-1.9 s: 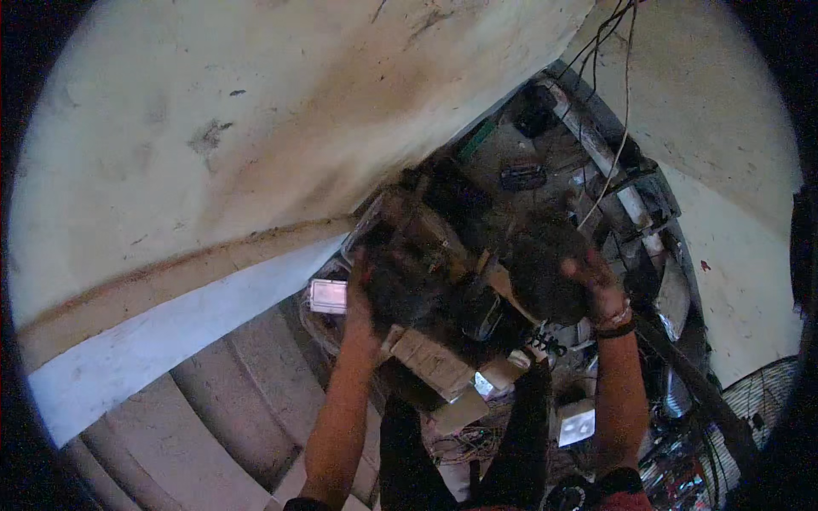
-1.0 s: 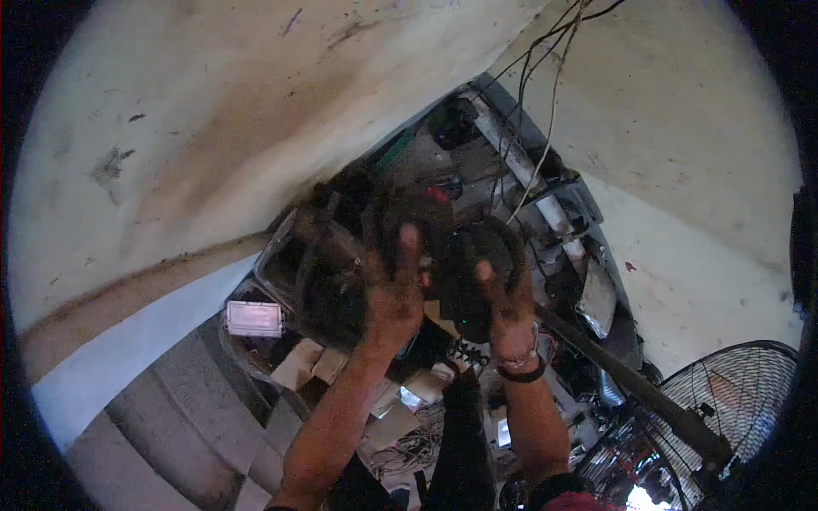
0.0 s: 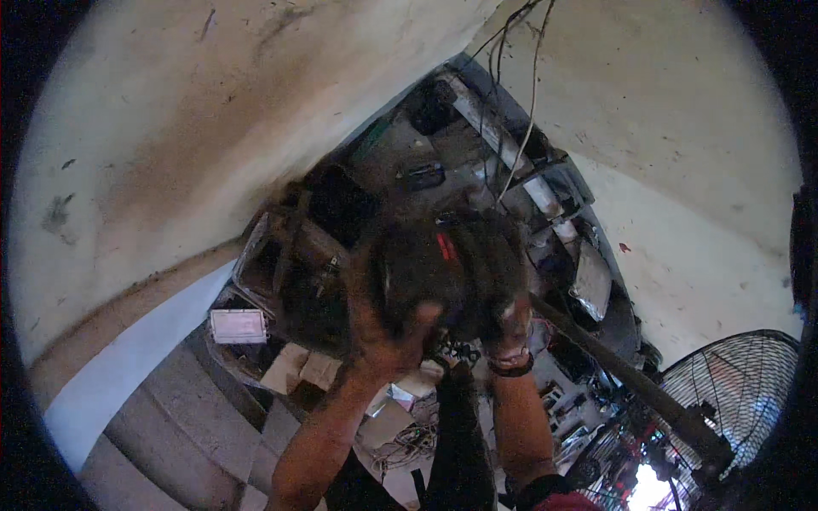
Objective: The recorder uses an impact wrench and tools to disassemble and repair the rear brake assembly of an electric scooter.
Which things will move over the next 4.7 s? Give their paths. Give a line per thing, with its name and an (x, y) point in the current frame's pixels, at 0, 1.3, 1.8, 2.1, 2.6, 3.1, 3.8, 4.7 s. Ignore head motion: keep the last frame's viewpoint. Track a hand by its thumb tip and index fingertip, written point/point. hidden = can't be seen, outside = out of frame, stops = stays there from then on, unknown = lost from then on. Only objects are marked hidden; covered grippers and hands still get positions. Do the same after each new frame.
black battery pack with red button: (417, 271) (242, 303) (261, 344) (270, 362) (266, 256) (269, 308) (278, 264) (279, 264)
black battery charger: (493, 266) (510, 131) (520, 83) (502, 78) stops
dark metal frame bracket: (294, 243) hidden hidden hidden (289, 280) (331, 286) (399, 342) (400, 330)
left hand: (433, 264)/(390, 214) (235, 308)/(233, 294) (266, 373)/(263, 368) (282, 366)/(276, 359) (271, 250)/(264, 241) (285, 314)/(277, 292) (287, 265)/(274, 258) (292, 257)/(270, 245)
right hand: (501, 297)/(504, 223) (493, 131)/(534, 117) (519, 114)/(523, 105) (453, 183)/(464, 163) (349, 285)/(350, 264) (355, 335)/(347, 291) (448, 422)/(452, 388) (445, 423)/(449, 403)

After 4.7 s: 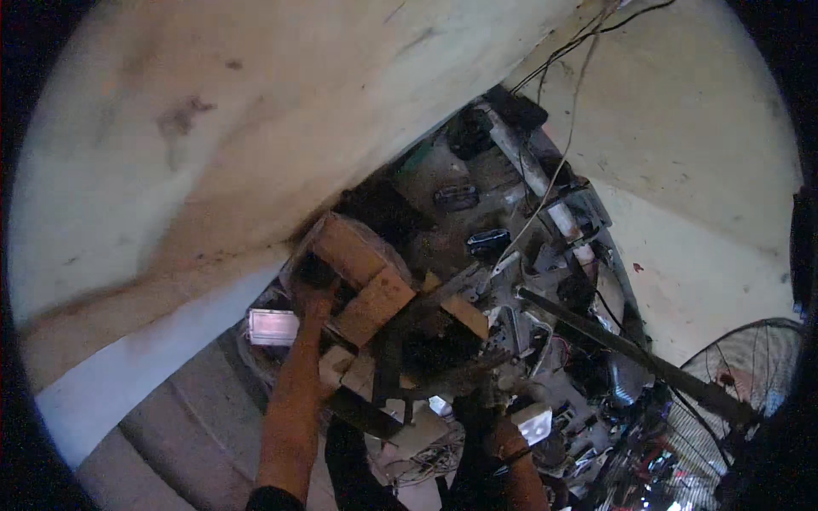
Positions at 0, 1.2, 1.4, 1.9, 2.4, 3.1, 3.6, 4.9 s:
black battery pack with red button: (314, 272) outside outside outside outside outside outside outside
large grey-green impact wrench: (478, 414) outside outside outside outside hidden outside outside
left hand: (330, 265)/(304, 254) outside outside/(417, 500) outside outside outside outside outside
right hand: (477, 426)/(480, 408) outside outside outside outside unknown

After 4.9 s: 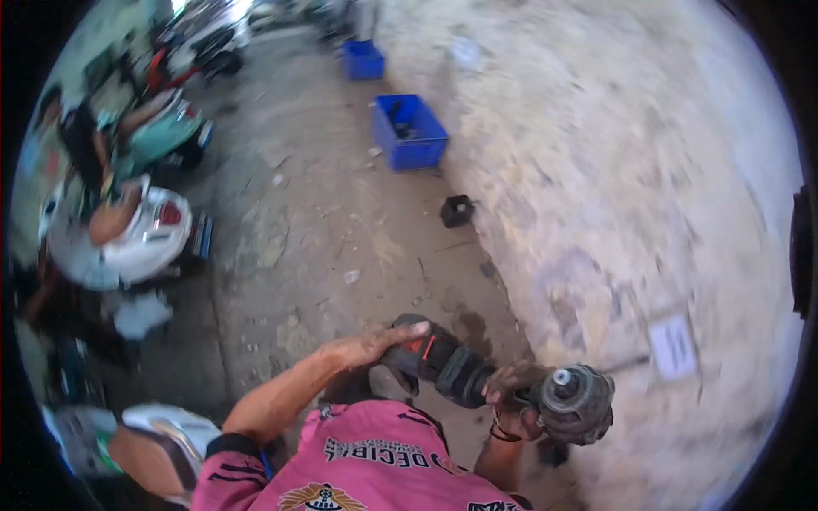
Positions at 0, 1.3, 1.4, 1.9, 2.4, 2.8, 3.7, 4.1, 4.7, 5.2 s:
black battery pack with red button: (419, 349) (299, 48) (297, 47) (307, 28) (310, 28) hidden hidden hidden hidden hidden
large grey-green impact wrench: (562, 400) (329, 18) (322, 16) (329, 9) (312, 20) (322, 48) (308, 26) (301, 23) (294, 20) (267, 19)
left hand: (425, 318)/(434, 335) (295, 40)/(303, 49) (291, 39)/(299, 47) (305, 27)/(311, 35) (251, 73)/(249, 76) (263, 71)/(261, 76) (261, 47)/(261, 50) (286, 7)/(287, 10) (250, 34)/(248, 36) (230, 23)/(229, 25)
right hand: (530, 405)/(513, 351) (321, 23)/(315, 26) (314, 20)/(309, 23) (321, 13)/(323, 13) (306, 22)/(309, 23) (319, 46)/(322, 49) (305, 26)/(307, 29) (294, 21)/(297, 24) (292, 20)/(296, 21) (266, 19)/(269, 19)

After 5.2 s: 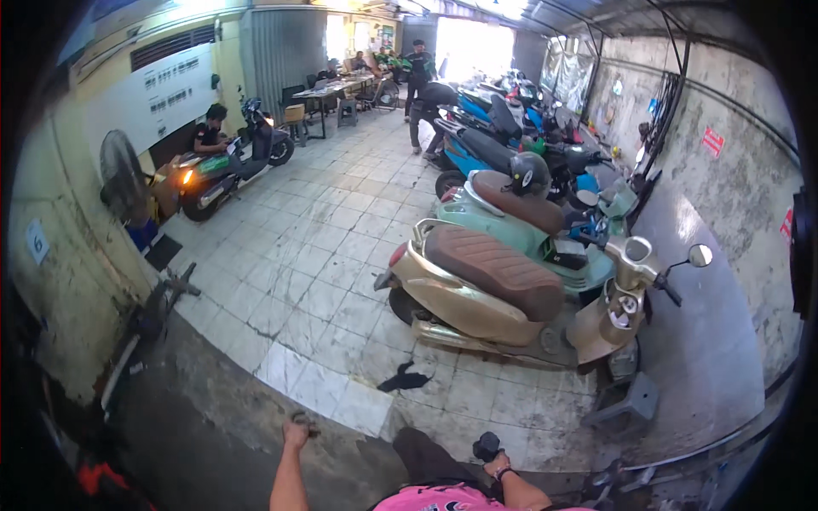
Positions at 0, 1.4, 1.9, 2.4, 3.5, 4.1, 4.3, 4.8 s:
large grey-green impact wrench: (487, 447) (355, 251) (390, 194) hidden (439, 184) (437, 190) (439, 192) (437, 180)
left hand: (307, 420)/(303, 415) (302, 169)/(303, 170) (306, 180)/(304, 184) (391, 116)/(392, 118) (429, 171)/(430, 173) (425, 167)/(428, 164) stops
right hand: (484, 461)/(494, 450) (356, 258)/(356, 262) (379, 202)/(381, 207) (379, 181)/(379, 188) (435, 192)/(443, 192) (434, 195)/(444, 196) (435, 197)/(443, 197) (427, 173)/(429, 173)

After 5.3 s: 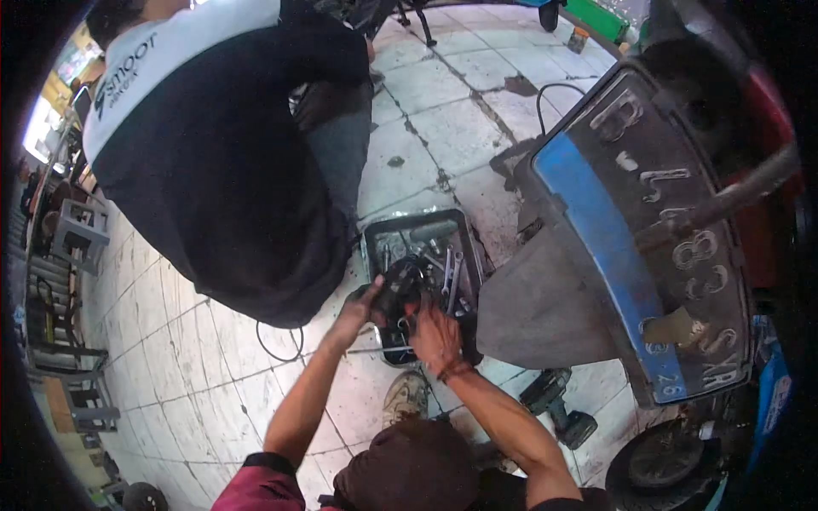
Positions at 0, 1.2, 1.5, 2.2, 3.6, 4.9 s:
black and red cordless impact driver: (397, 284) (484, 441) (493, 443) (467, 401) (444, 132) (440, 125)
small steel socket bit: hidden (478, 447) (473, 445) (558, 433) hidden (473, 334)
left hand: (381, 276)/(390, 288) (464, 448)/(468, 437) (466, 448)/(475, 436) (454, 408)/(451, 388) (427, 149)/(417, 151) (410, 272)/(394, 272)
right hand: (418, 328)/(427, 296) (491, 460)/(493, 438) (479, 453)/(480, 445) (542, 439)/(555, 435) (551, 447)/(562, 443) (458, 333)/(468, 328)

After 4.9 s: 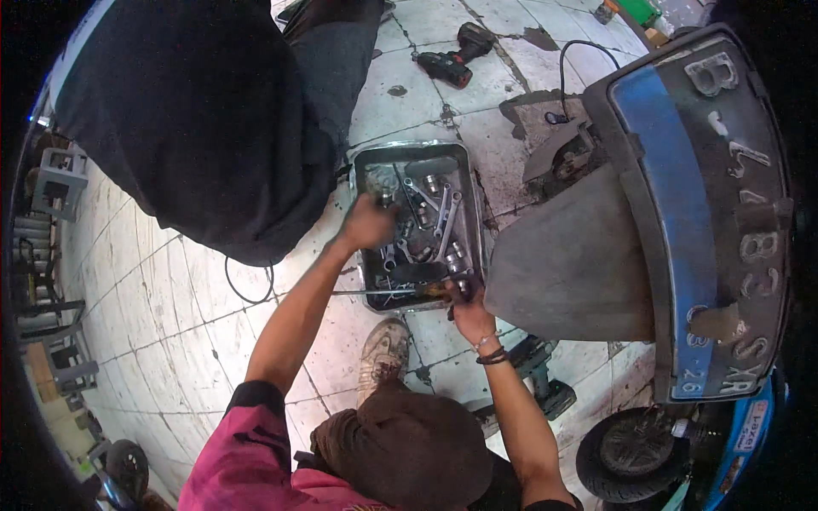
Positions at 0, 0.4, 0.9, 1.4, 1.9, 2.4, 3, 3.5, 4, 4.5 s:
chrome socket extension bar: (385, 204) (379, 263) (365, 264) (404, 306) (492, 366) (500, 401) stops
small steel socket bit: (463, 286) hidden hidden hidden (602, 325) (603, 273) (609, 273) (612, 274) (612, 272) (609, 265)
left hand: (401, 210)/(383, 210) (375, 227)/(403, 240) (382, 266)/(394, 260) (415, 324)/(420, 315) (472, 363)/(472, 352) (448, 362)/(468, 344) (424, 348)/(434, 332) (423, 349)/(428, 333) stops
right hand: (447, 283)/(458, 278) (427, 223)/(435, 223) (445, 191)/(451, 183) (429, 254)/(437, 243) (588, 338)/(593, 334) (602, 281)/(605, 278) (610, 282)/(611, 279) (608, 284)/(613, 279) (607, 284)/(610, 279) (606, 277)/(610, 270)

